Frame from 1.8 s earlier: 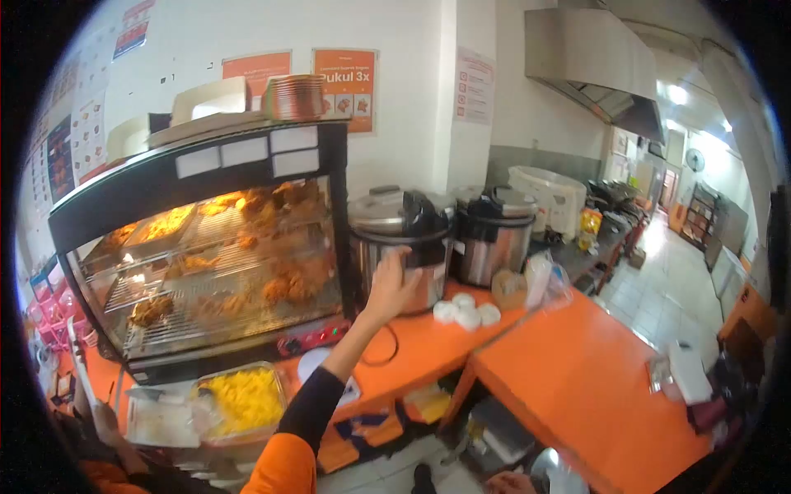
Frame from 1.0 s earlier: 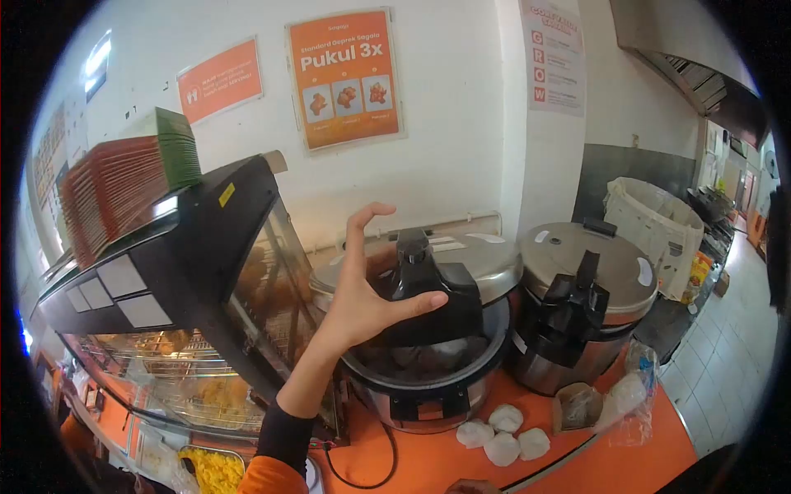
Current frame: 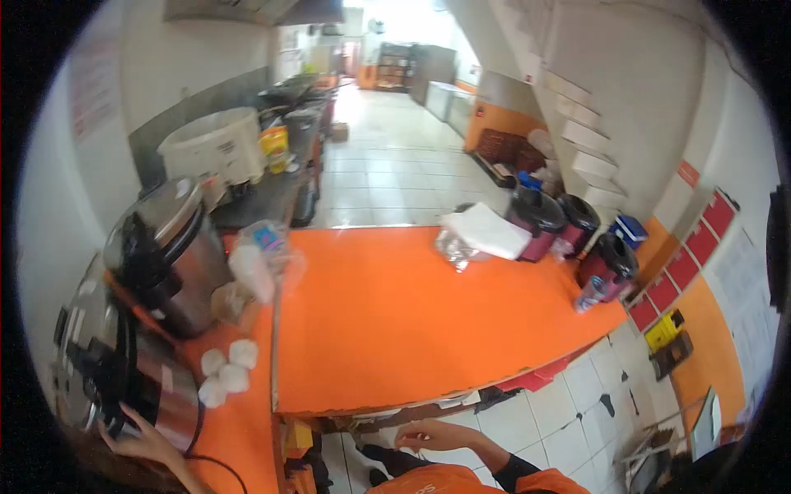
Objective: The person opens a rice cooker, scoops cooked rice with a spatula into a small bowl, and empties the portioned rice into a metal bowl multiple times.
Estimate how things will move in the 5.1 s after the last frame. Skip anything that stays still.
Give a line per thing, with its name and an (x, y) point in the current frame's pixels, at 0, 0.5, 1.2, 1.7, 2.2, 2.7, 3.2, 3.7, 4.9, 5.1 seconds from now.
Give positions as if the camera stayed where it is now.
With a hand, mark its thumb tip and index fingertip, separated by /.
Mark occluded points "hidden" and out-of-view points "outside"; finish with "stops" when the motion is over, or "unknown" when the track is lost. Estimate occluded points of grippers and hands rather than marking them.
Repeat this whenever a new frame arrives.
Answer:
silver rice cooker lid: (84, 352) (101, 358) stops
stack of white wrapping papers: (487, 231) (487, 231) (444, 292) (436, 317) stops
shallow metal bowl: hidden hidden (503, 212) (493, 215) (481, 227) (483, 220) (536, 281) (547, 310) (551, 291) (551, 291)
pink rice spatula: hidden hidden (486, 217) (486, 217) (486, 217) (486, 217) (486, 217) (486, 217) (486, 217) (542, 308)
small red bowl: hidden hidden (481, 231) (481, 231) (481, 231) (481, 231) (481, 231) (481, 231) (559, 291) (556, 306)
left hand: (120, 401)/(100, 413) (440, 355)/(430, 344) (461, 308)/(450, 307) (435, 267)/(421, 254) (448, 222)/(444, 221) (456, 206)/(448, 203) (515, 292)/(506, 284) (530, 329)/(525, 320) (558, 305)/(557, 298) (560, 317)/(563, 310)
right hand: (399, 446)/(397, 450) (498, 277)/(501, 264) (500, 272)/(490, 270) (504, 235)/(507, 234) (495, 243)/(503, 243) (497, 241)/(502, 238) (556, 294)/(559, 287) (560, 242)/(563, 242) (557, 248)/(554, 246) (547, 294)/(542, 292)

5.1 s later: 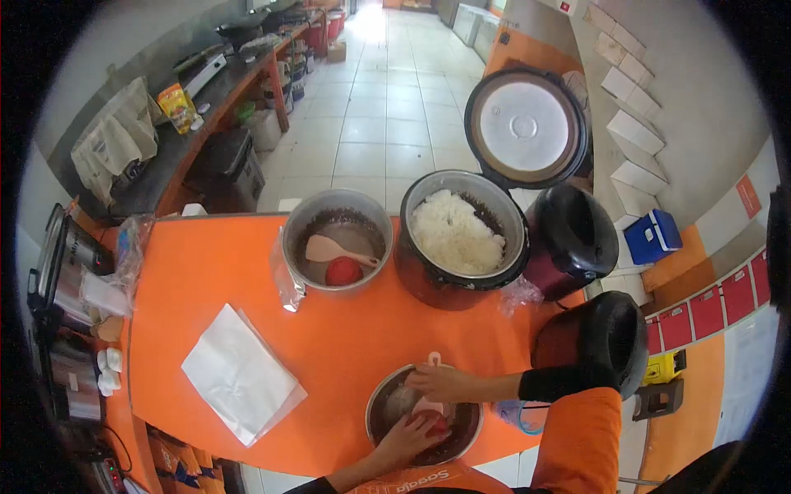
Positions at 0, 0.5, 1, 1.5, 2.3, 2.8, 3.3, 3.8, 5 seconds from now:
pink rice spatula: (430, 398) (495, 205) (475, 224) (462, 244) (466, 247) (462, 256) (462, 251) (503, 219) (514, 205)
small red bowl: (430, 426) (404, 357) (389, 240) (392, 234) (396, 223) (392, 222) (391, 220) (430, 225) (448, 189)
molded rice portion: hidden hidden hidden hidden hidden hidden (444, 252) (495, 217) (466, 177)
left hand: (430, 445)/(446, 432) (418, 390)/(392, 329) (416, 244)/(364, 243) (414, 239)/(362, 237) (416, 224)/(373, 215) (412, 222)/(367, 215) (412, 221)/(364, 213) (454, 253)/(415, 199) (466, 213)/(453, 170)
right hand: (427, 398)/(422, 389) (518, 210)/(523, 204) (488, 221)/(497, 221) (483, 246)/(490, 242) (472, 238)/(482, 240) (475, 251)/(477, 249) (466, 241)/(466, 243) (529, 205)/(525, 214) (538, 199)/(544, 198)

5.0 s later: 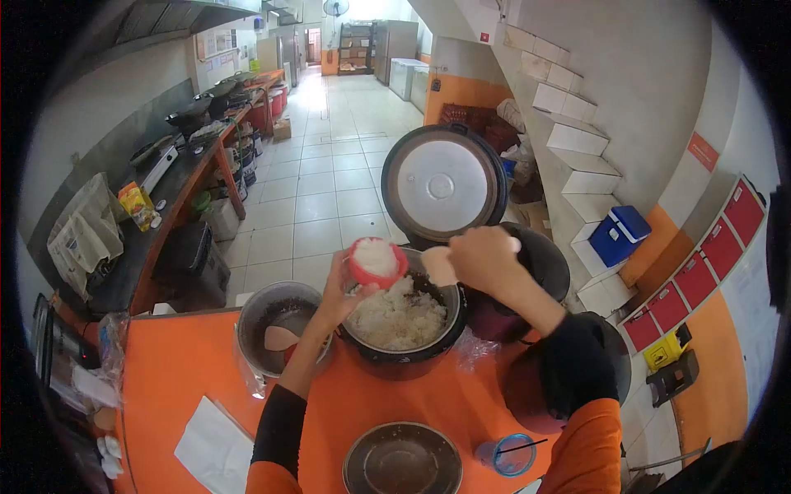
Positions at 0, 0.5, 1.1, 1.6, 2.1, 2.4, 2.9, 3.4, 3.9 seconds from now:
pink rice spatula: (445, 263) (408, 299) (388, 328) (435, 294) (400, 274) (397, 286) (405, 301) (398, 297) (396, 422)
small red bowl: (376, 264) (356, 285) (350, 290) (348, 285) (381, 282) (376, 284) (368, 286) (375, 301) (354, 412)
molded rice portion: (376, 257) (354, 279) (349, 286) (346, 275) (387, 267) (382, 271) (373, 277) (364, 337) (355, 407)
left hand: (381, 291)/(363, 253) (372, 311)/(331, 279) (369, 312)/(321, 288) (355, 304)/(320, 268) (385, 296)/(366, 262) (369, 288)/(365, 263) (365, 310)/(350, 266) (365, 317)/(357, 277) (367, 451)/(321, 389)
right hand: (449, 261)/(457, 257) (413, 300)/(420, 297) (389, 326)/(399, 323) (443, 285)/(449, 292) (430, 296)/(430, 269) (428, 329)/(424, 299) (435, 321)/(431, 315) (419, 309)/(422, 307) (442, 436)/(440, 427)

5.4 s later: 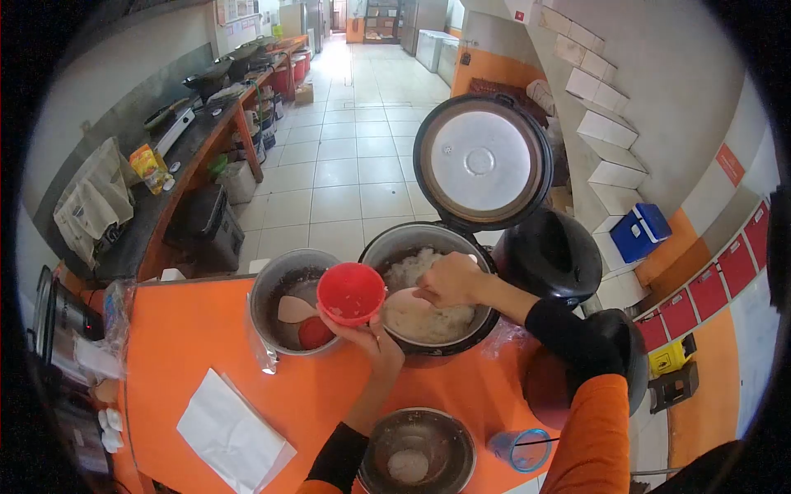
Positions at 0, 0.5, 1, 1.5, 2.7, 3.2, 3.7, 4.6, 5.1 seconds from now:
pink rice spatula: (412, 300) (439, 302) (411, 310) (454, 264) (418, 301) (419, 314) (447, 296) (432, 273) (472, 210)
small red bowl: (351, 294) (338, 290) (341, 289) (354, 266) (355, 278) (366, 276) (354, 272) (407, 276) (409, 273)
molded rice portion: hidden hidden hidden (433, 266) (358, 278) (369, 275) (357, 268) (411, 251) (421, 268)
left hand: (374, 313)/(320, 308) (355, 308)/(314, 304) (360, 304)/(314, 300) (374, 292)/(323, 264) (380, 297)/(326, 281) (386, 297)/(332, 279) (365, 293)/(317, 274) (385, 263)/(393, 252) (396, 278)/(399, 249)
right hand: (421, 293)/(435, 286) (442, 292)/(456, 283) (415, 310)/(424, 306) (466, 249)/(468, 247) (429, 291)/(437, 284) (418, 310)/(433, 306) (446, 292)/(461, 290) (467, 315)/(463, 277) (494, 251)/(493, 243)

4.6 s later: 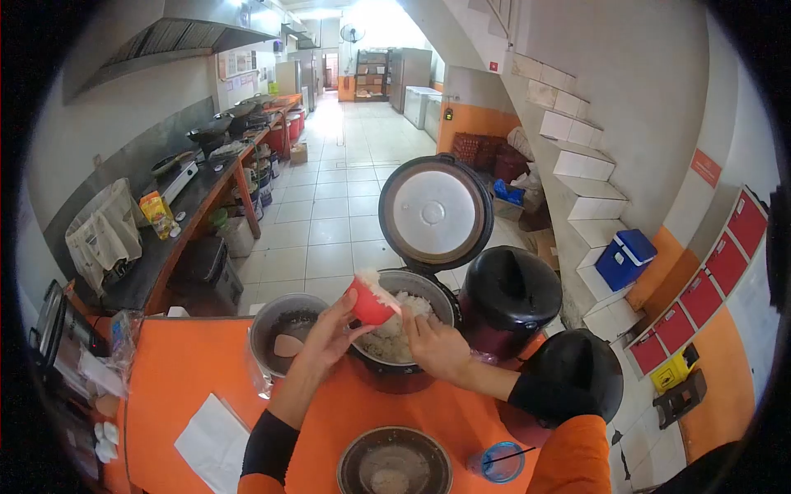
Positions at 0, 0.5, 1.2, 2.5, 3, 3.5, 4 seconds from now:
pink rice spatula: (387, 300) (412, 251) (383, 291) (445, 312) (393, 309) (387, 336) (418, 300)
small red bowl: (368, 303) (372, 303) (368, 289) (394, 468) (352, 367) (314, 321) (344, 296)
molded rice portion: (371, 284) (380, 298) hidden hidden (419, 471) stops
molded rice portion: hidden hidden hidden hidden hidden (374, 343) (401, 292)
left hand: (349, 291)/(360, 287) (360, 305)/(365, 286) (379, 314)/(353, 267) (381, 486)/(404, 464) (358, 401)/(335, 364) (330, 327)/(295, 331) (355, 315)/(318, 284)
right hand: (418, 333)/(409, 301) (430, 279)/(434, 275) (399, 312)/(398, 319) (472, 316)/(484, 337) (403, 305)/(408, 299) (387, 336)/(395, 333) (426, 287)/(433, 297)

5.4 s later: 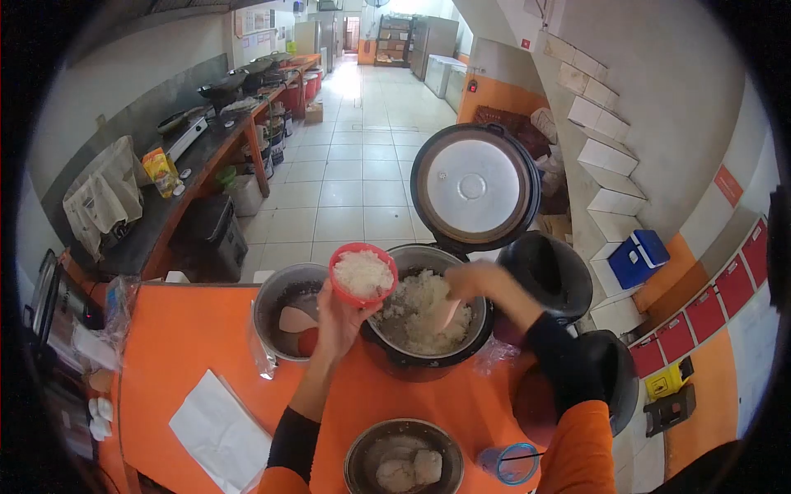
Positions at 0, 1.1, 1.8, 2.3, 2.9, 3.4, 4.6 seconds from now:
pink rice spatula: (446, 311) (459, 282) (435, 277) (419, 288) (418, 283) (409, 281) (476, 281)
small red bowl: (362, 275) (373, 274) (402, 278) (407, 296) (402, 287) (392, 289) outside
molded rice portion: (362, 272) (370, 266) (402, 263) hidden hidden hidden (404, 463)
left hand: (324, 278)/(354, 264) (366, 292)/(334, 257) (388, 276)/(389, 257) (385, 287)/(395, 280) (401, 304)/(382, 262) (381, 307)/(370, 268) outside
right hand: (453, 294)/(459, 294) (475, 279)/(485, 286) (471, 317)/(471, 293) (442, 317)/(441, 314) (442, 316)/(444, 311) (439, 307)/(436, 293) (501, 290)/(508, 304)

